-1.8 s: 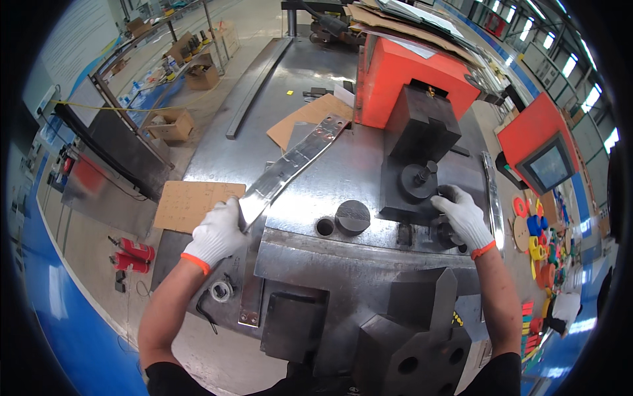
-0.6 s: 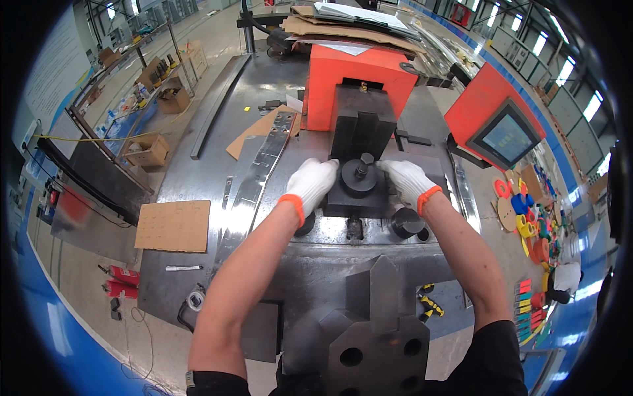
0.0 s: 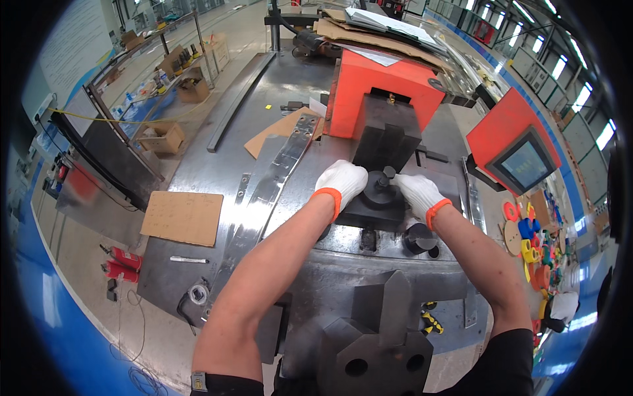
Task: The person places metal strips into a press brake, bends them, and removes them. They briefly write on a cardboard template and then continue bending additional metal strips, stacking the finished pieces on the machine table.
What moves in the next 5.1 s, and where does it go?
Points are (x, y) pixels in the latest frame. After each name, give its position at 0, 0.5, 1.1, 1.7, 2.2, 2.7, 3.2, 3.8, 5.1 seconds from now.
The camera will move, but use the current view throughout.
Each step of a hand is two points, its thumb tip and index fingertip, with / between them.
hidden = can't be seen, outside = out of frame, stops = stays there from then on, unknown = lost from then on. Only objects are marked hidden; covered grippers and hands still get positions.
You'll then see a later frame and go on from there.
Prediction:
shiny metal strip with holes at the ends: (267, 190) (267, 190) (267, 190) (267, 190) (261, 201) (239, 230) (243, 233) (242, 214) (289, 212)
left hand: (355, 176)/(351, 184) (355, 177)/(345, 185) (357, 176)/(341, 179) (335, 179)/(319, 173) (237, 291)/(214, 245) (174, 290)/(169, 262) (156, 269)/(160, 246) (144, 228)/(153, 202) (201, 209)/(217, 191)
right hand: (398, 195)/(388, 182) (388, 174)/(395, 184) (394, 175)/(401, 191) (396, 174)/(405, 185) (399, 177)/(401, 181) (404, 175)/(408, 183) (407, 180)/(404, 181) (405, 177)/(411, 188) (392, 180)/(403, 189)

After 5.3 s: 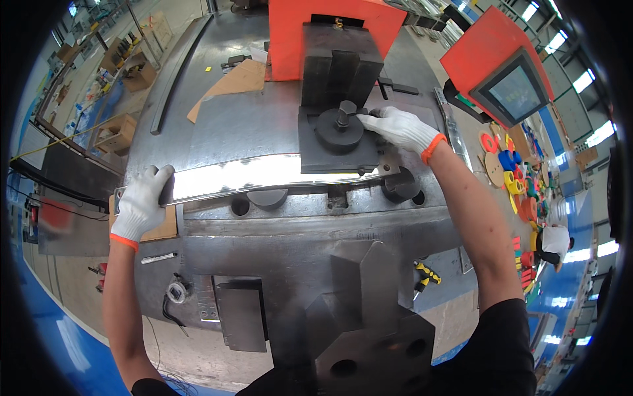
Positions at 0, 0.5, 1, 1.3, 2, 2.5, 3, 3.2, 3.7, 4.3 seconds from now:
shiny metal strip with holes at the ends: (249, 174) (255, 174) (259, 173) (256, 178) (263, 176) (266, 176) (261, 176) stops
left hand: (158, 198)/(170, 172) (165, 197)/(179, 169) (214, 190)/(230, 157) (212, 192)/(227, 162) stops
right hand: (359, 122)/(375, 125) (368, 190)/(371, 147) (364, 193)/(373, 147) (364, 193)/(376, 149) (393, 199)/(387, 145) (386, 207)/(389, 146) (372, 193)/(387, 146) stops

